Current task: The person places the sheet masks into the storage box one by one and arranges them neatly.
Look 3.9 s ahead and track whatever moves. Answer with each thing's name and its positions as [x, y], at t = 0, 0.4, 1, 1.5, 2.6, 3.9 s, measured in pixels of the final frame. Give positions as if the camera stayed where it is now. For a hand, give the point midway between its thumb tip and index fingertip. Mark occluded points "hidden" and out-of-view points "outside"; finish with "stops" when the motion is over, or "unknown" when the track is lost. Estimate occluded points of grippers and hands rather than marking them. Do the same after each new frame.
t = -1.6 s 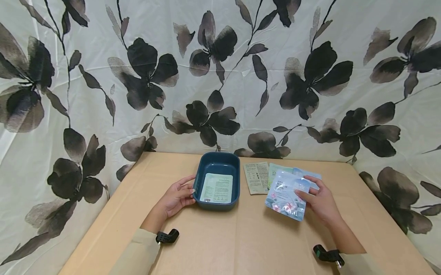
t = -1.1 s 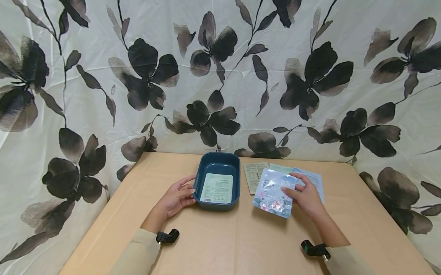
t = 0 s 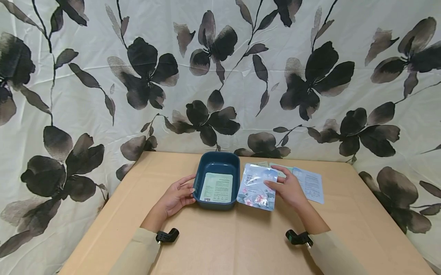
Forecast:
blue sheet mask packet with pink flowers: [258, 187] [251, 186] [242, 184] [231, 183] [221, 181] [217, 185]
right hand: [268, 174] [261, 173] [251, 171] [239, 169] [225, 167] [225, 172]

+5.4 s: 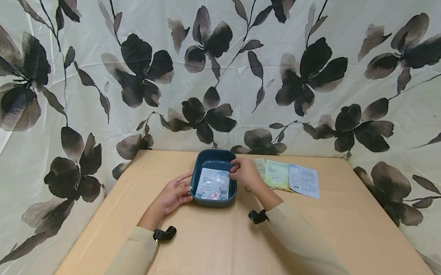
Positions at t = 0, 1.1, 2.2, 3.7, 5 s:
right hand: [228, 170] [250, 178] [280, 186] [312, 168] [314, 168]

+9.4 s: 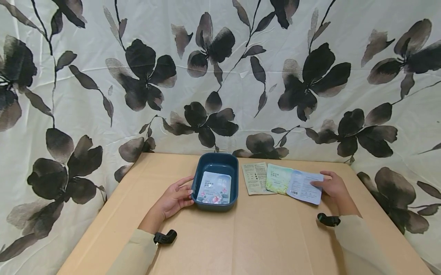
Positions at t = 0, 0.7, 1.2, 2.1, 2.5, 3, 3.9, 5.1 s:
pale blue sheet mask packet with printed text: [305, 187] [305, 188] [305, 191] [304, 193] [303, 194] [299, 195] [286, 197] [265, 192]
right hand: [318, 179] [318, 180] [317, 183] [315, 185] [315, 185] [308, 183] [296, 184] [273, 178]

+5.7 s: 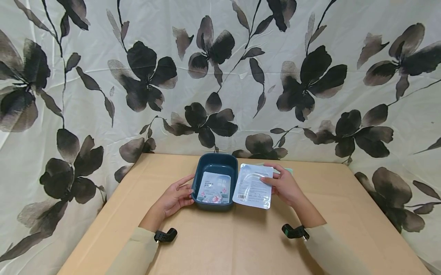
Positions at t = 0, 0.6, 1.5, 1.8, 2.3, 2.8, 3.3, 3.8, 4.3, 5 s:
pale blue sheet mask packet with printed text: [254, 186] [241, 185] [226, 181] [222, 181] [217, 182] [218, 183] [216, 184] [216, 185] stops
right hand: [262, 172] [248, 170] [232, 167] [228, 167] [223, 168] [222, 170] [224, 171] [225, 172] [228, 176] [240, 177]

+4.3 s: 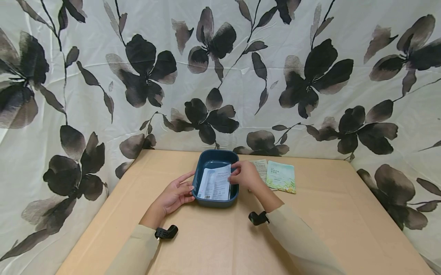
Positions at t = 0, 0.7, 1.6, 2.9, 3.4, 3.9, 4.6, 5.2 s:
right hand: [228, 174] [241, 175] [264, 177] [292, 173] [293, 168] stops

